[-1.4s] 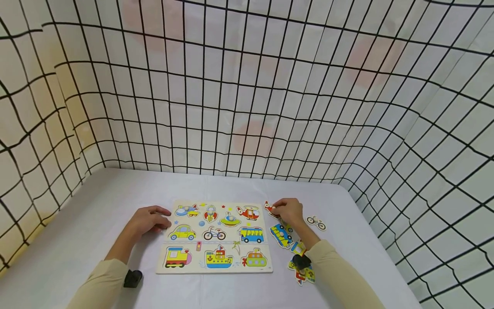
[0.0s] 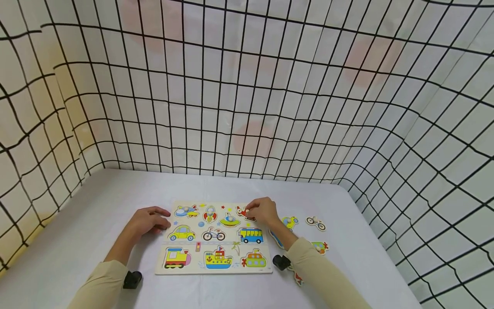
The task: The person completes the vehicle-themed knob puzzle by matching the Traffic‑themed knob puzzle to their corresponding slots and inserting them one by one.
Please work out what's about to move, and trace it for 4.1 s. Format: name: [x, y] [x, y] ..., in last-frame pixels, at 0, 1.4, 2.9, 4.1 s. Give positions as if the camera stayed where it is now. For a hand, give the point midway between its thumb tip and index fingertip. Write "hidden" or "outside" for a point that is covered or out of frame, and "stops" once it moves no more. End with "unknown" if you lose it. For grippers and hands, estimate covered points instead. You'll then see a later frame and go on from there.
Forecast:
yellow car puzzle piece: [290, 222] hidden [292, 226] [279, 222]
right hand: [250, 211] [266, 208] [291, 220] [280, 217]

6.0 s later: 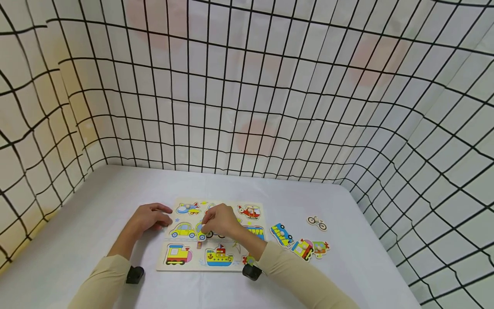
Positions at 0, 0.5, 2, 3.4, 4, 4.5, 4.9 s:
yellow car puzzle piece: [202, 231] [191, 232] [182, 231] stops
right hand: [206, 228] [196, 229] [186, 229] [236, 211] [270, 210] [286, 217] [294, 225]

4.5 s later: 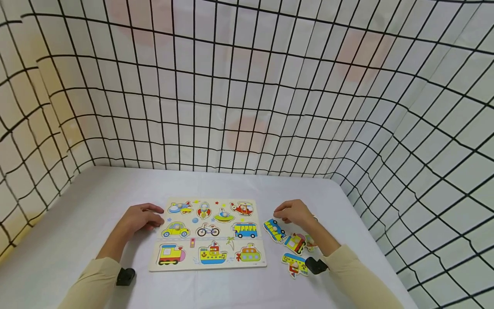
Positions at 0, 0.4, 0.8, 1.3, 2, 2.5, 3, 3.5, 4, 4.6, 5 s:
right hand: [278, 213] [286, 220] [291, 222] [302, 227] [312, 237] [313, 241] [316, 239] [324, 241] [321, 242] [312, 240] [306, 241]

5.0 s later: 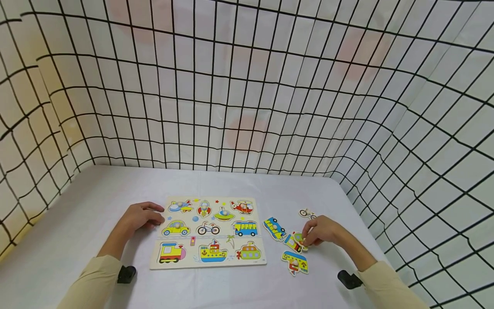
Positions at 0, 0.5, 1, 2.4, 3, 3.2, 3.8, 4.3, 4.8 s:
green and yellow submarine puzzle piece: [303, 240] [287, 236] [276, 234] [258, 243] [261, 247] [260, 248] [259, 248] [254, 252] [251, 252]
right hand: [306, 240] [291, 235] [279, 232] [261, 242] [260, 242] [259, 242] [258, 243] [256, 246] [253, 247]

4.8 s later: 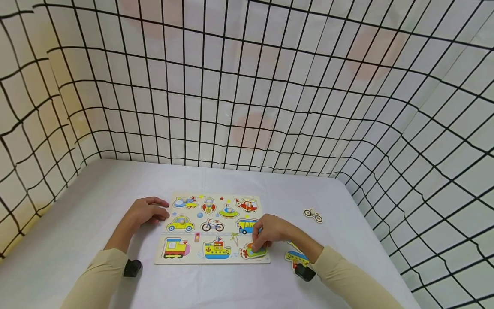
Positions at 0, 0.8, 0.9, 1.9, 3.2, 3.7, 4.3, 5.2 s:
bicycle puzzle piece: [313, 215] [313, 215] [313, 215] [313, 215] [313, 215] [313, 214] [313, 215] [290, 206]
right hand: [257, 246] [257, 246] [256, 246] [256, 246] [309, 201] [316, 210] [315, 212] [292, 203]

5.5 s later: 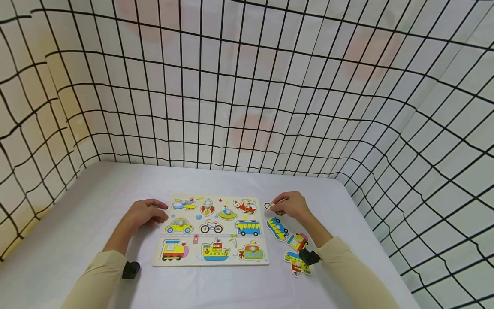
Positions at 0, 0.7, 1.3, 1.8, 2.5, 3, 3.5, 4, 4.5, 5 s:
bicycle puzzle piece: [273, 207] [233, 217] [217, 227] [212, 228] stops
right hand: [276, 205] [236, 215] [220, 225] [214, 226] [212, 227] [230, 214] [255, 211] [272, 216] [275, 224] [279, 227]

